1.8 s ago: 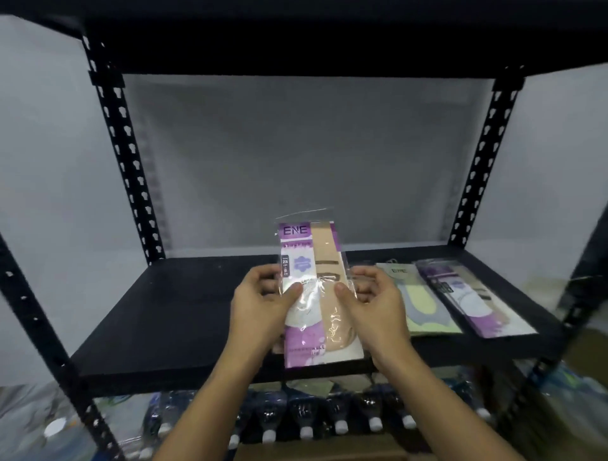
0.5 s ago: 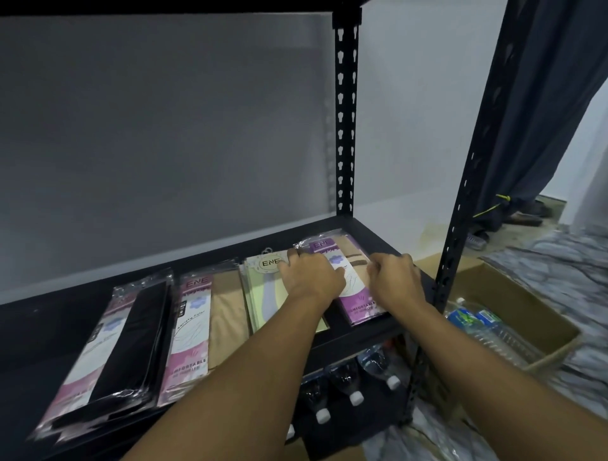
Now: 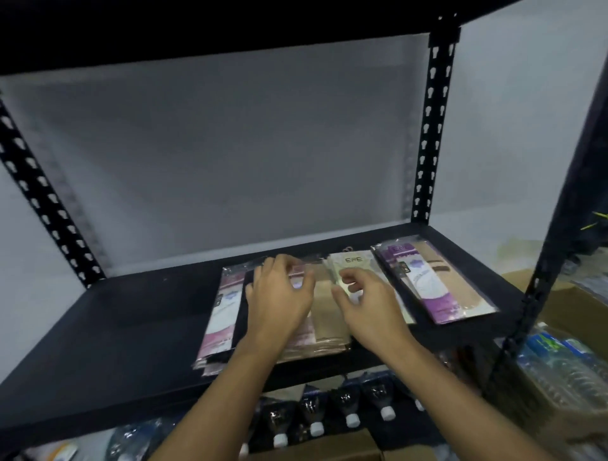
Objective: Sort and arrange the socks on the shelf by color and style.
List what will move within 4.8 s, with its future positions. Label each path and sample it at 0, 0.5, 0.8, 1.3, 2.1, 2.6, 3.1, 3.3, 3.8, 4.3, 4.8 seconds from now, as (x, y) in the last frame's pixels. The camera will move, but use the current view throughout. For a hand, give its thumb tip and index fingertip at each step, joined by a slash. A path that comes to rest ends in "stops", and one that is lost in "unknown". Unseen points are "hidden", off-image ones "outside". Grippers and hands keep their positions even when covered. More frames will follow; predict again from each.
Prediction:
stack of black sock packs: (231, 317) (241, 309) (242, 310) (241, 311) (240, 309) (232, 314) (190, 327) (167, 329) (148, 316) (144, 314) (142, 318)
left hand: (311, 268)/(300, 260) (204, 318)/(196, 304) (216, 332)/(217, 315) (216, 331)/(216, 314) (215, 330)/(218, 308) (207, 334)/(206, 311) (157, 356)/(164, 328) (131, 357)/(141, 330) (108, 338)/(122, 317) (109, 325)/(112, 311) (178, 339)/(174, 312)
right hand: (333, 284)/(338, 270) (235, 314)/(257, 287) (239, 321)/(259, 294) (235, 324)/(258, 298) (234, 324)/(257, 298) (226, 326)/(243, 313) (176, 348)/(204, 317) (150, 349)/(180, 319) (125, 335)/(158, 309) (113, 329)/(151, 307) (236, 305)/(250, 282)

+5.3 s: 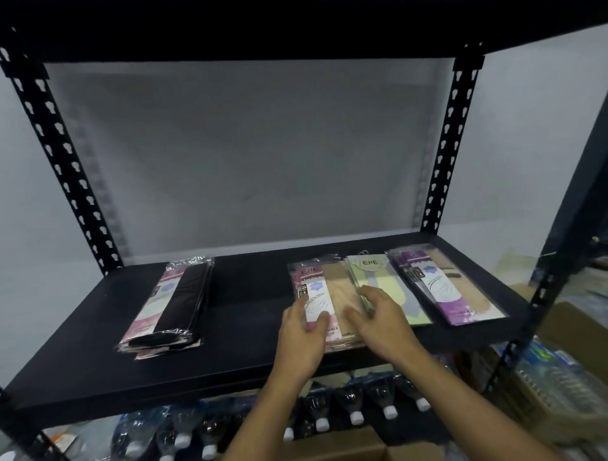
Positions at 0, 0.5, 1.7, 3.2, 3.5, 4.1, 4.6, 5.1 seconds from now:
stack of pink-label beige sock packs: (327, 298) (326, 299) (320, 297) (320, 300) (320, 300) (305, 298) (272, 294) (264, 290)
left hand: (324, 311)/(311, 292) (330, 315)/(313, 293) (324, 314)/(301, 292) (320, 319)/(302, 294) (320, 318)/(301, 295) (295, 316)/(290, 296) (262, 309)/(252, 290) (254, 301)/(249, 285)
right hand: (346, 307)/(355, 287) (339, 311)/(349, 293) (331, 311)/(339, 294) (324, 315)/(337, 300) (325, 316)/(337, 301) (308, 312)/(320, 295) (272, 305)/(286, 289) (264, 298)/(277, 284)

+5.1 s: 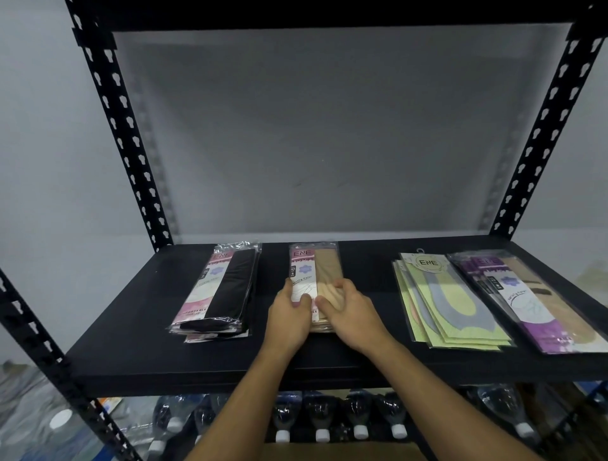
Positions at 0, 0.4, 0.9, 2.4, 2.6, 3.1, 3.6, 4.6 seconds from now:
stack of green-card gray liner socks: (449, 300) (449, 300) (449, 300) (441, 293) (436, 292) (404, 284) (405, 283) (410, 290)
left hand: (306, 296)/(300, 277) (308, 293)/(302, 271) (425, 306)/(414, 276) (436, 312)/(420, 287) (432, 311)/(414, 287) (398, 301)/(387, 280) (397, 301)/(387, 283) (557, 330)/(521, 299)
right hand: (319, 294)/(331, 280) (325, 291)/(338, 277) (452, 304)/(459, 286) (453, 317)/(462, 296) (449, 316)/(459, 293) (423, 303)/(423, 282) (422, 303)/(420, 283) (582, 325)/(579, 298)

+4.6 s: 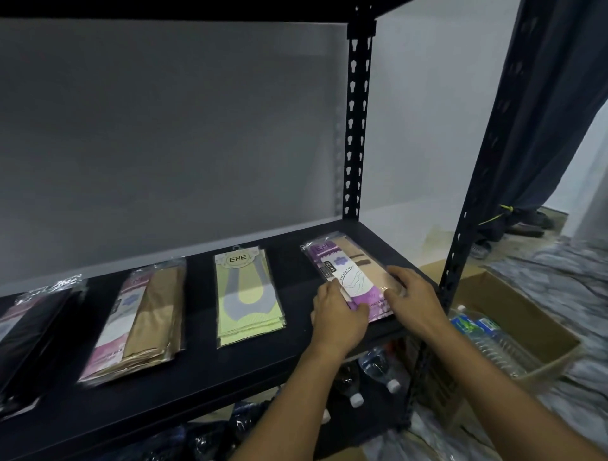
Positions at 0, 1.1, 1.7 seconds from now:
stack of purple-label sock packs: (351, 274) (327, 270) (318, 268)
left hand: (366, 302)/(344, 279) (334, 297)/(315, 272) (322, 299)/(310, 273)
right hand: (388, 291)/(387, 267) (348, 286)/(357, 265) (336, 285)/(344, 268)

